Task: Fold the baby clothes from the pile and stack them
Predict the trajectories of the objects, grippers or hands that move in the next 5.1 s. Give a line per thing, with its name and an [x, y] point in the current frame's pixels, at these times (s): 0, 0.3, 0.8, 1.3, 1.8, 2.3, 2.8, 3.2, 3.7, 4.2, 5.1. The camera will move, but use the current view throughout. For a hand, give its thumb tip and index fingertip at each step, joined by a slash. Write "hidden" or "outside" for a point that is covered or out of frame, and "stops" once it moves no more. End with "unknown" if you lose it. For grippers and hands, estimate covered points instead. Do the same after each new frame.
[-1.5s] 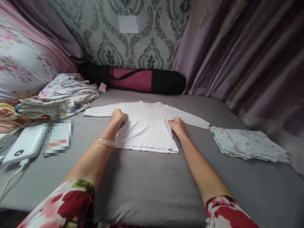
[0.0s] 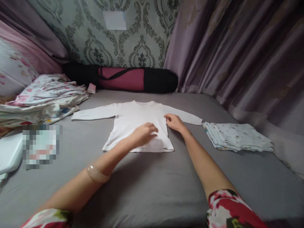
left hand: [155, 133]/[154, 131] [174, 151]/[170, 150] [172, 149]/[168, 151] [173, 150]/[173, 152] [191, 180]/[184, 155] [142, 142]/[144, 140] [116, 128]/[114, 127] [114, 131]/[117, 128] [112, 132]/[112, 127] [111, 133]/[111, 129] [100, 128]/[103, 124]
right hand: [168, 120]/[163, 117] [168, 121]/[164, 117] [169, 118]/[164, 118] [169, 118]/[164, 117] [160, 115]/[156, 114] [150, 136]/[150, 126] [149, 141]/[146, 139] [135, 131]/[135, 122] [123, 127]/[121, 123] [119, 126]/[120, 117] [113, 140]/[115, 127]

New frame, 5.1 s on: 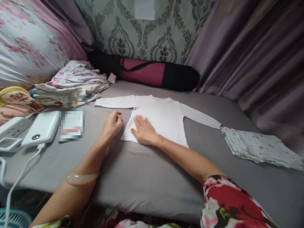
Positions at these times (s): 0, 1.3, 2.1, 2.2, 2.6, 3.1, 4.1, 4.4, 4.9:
white long-sleeved baby shirt: [156, 120] [156, 120] [156, 120] [156, 120] [156, 120] [156, 120] [161, 122] stops
left hand: [120, 117]/[122, 115] [148, 126]/[144, 125] [143, 139]/[147, 124] [141, 139]/[146, 124] [133, 142]/[139, 133] [168, 108]/[171, 107] [181, 116]/[179, 107] [181, 116]/[180, 106] unknown
right hand: [131, 131]/[132, 118] [163, 116]/[162, 111] [168, 153]/[161, 140] [170, 159]/[162, 145] [188, 184]/[173, 167] [206, 117]/[200, 116] [222, 113]/[222, 113] [222, 99]/[221, 101] [190, 89]/[190, 92]

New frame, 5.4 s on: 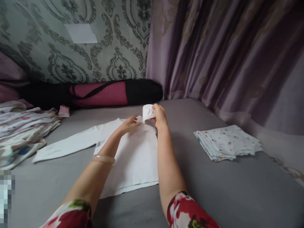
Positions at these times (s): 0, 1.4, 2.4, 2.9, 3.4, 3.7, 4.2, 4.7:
right hand: [152, 106]/[152, 107] [144, 121]/[147, 117] [143, 126]/[148, 119] [131, 129]/[132, 122] [124, 131]/[125, 125] [118, 134]/[119, 127] [112, 136]/[114, 128] [111, 129]/[114, 122]

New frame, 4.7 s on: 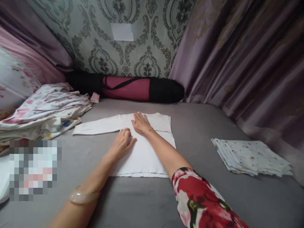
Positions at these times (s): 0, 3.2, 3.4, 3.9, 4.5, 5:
left hand: [135, 139]/[132, 138] [130, 123]/[129, 116] [129, 123]/[128, 116] [142, 125]/[142, 118] [140, 122]/[136, 117] [138, 122]/[131, 118]
right hand: [132, 120]/[134, 114] [158, 119]/[157, 113] [160, 120]/[160, 115] [144, 123]/[144, 117] [146, 123]/[150, 117] [150, 123]/[156, 118]

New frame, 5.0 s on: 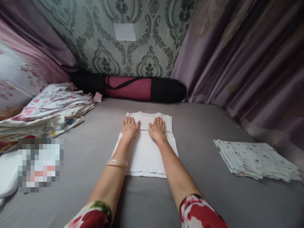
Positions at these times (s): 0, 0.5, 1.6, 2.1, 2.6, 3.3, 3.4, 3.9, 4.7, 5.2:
left hand: [139, 122]/[133, 118] [137, 121]/[130, 117] [132, 125]/[133, 122] [120, 118]/[122, 118] [121, 120]/[122, 117] [134, 121]/[135, 121] [134, 123]/[136, 122] [137, 124]/[138, 122] [144, 129]/[139, 121] [137, 169]/[141, 153]
right hand: [151, 123]/[157, 118] [154, 122]/[160, 118] [138, 122]/[141, 116] [126, 118]/[127, 115] [122, 123]/[125, 115] [135, 117]/[137, 113] [139, 116]/[141, 111] [150, 116]/[156, 111] [156, 151]/[152, 140] [166, 186]/[155, 174]

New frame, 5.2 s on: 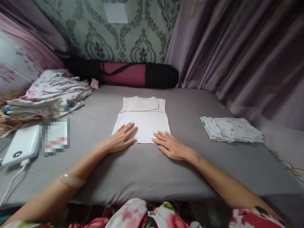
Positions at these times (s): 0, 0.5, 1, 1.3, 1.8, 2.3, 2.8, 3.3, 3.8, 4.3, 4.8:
white long-sleeved baby shirt: [143, 119] [143, 120] [143, 120] [143, 119] [144, 112] [145, 109] [145, 107] [145, 107] [147, 107] [144, 107] [144, 107]
left hand: [136, 140]/[138, 128] [114, 142]/[120, 141] unknown
right hand: [158, 147]/[150, 141] [174, 145]/[166, 142] [175, 142]/[167, 140] [174, 141]/[167, 140] [173, 120]/[171, 119] [167, 103]/[166, 101] [166, 100]/[164, 99] [165, 101]/[165, 100] [165, 99]/[165, 99] [146, 107]/[146, 102] [145, 107]/[145, 102]

